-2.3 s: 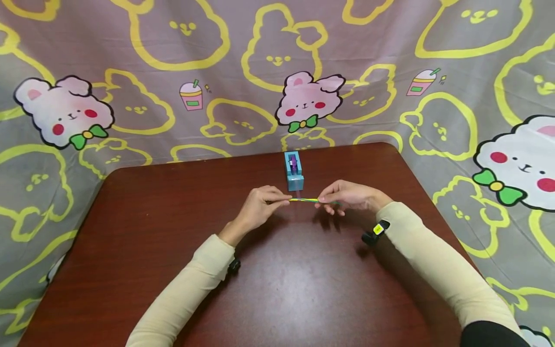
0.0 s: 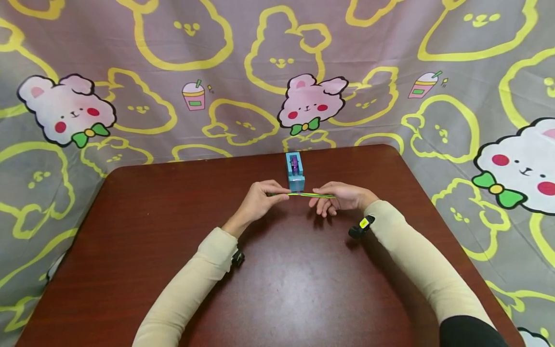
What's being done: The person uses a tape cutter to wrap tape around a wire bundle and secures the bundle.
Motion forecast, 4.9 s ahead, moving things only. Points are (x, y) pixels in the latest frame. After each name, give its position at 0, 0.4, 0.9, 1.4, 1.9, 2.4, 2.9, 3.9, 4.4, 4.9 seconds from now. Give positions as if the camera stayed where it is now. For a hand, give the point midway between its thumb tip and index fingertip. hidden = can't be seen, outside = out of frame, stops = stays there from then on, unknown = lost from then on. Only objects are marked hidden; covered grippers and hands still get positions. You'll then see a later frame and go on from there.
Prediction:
right hand: (312, 200) (314, 202) (315, 193) (314, 198) (315, 198) (314, 190) stops

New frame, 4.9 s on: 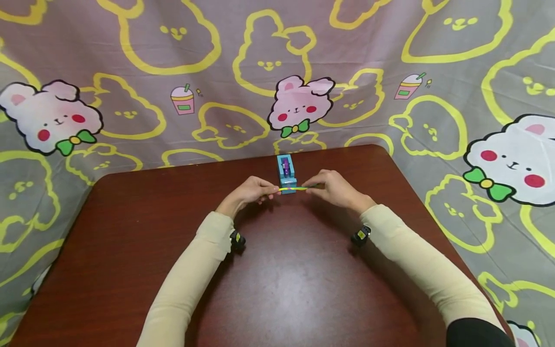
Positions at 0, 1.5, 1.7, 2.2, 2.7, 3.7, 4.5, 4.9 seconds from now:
right hand: (304, 191) (304, 183) (303, 183) (304, 184) (300, 186) (293, 189) stops

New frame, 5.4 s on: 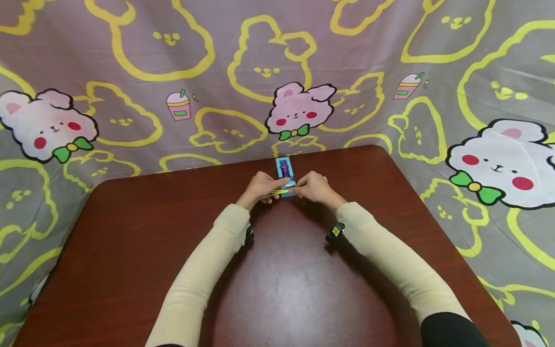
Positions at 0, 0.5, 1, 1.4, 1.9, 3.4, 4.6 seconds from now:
yellow-green wire bundle: (287, 191) (286, 191) (287, 193) (288, 193) (288, 198) (284, 197) (280, 201)
left hand: (284, 188) (284, 188) (284, 189) (284, 189) (284, 189) (266, 205) (267, 203)
right hand: (292, 192) (291, 193) (292, 195) (292, 195) (291, 200) (283, 200) (282, 208)

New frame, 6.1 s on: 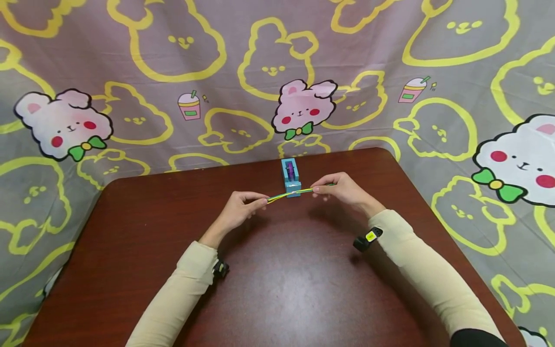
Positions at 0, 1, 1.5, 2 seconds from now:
yellow-green wire bundle: (290, 194) (334, 178) stops
left hand: (267, 201) (239, 199) (228, 198) (225, 199)
right hand: (312, 190) (352, 177) stops

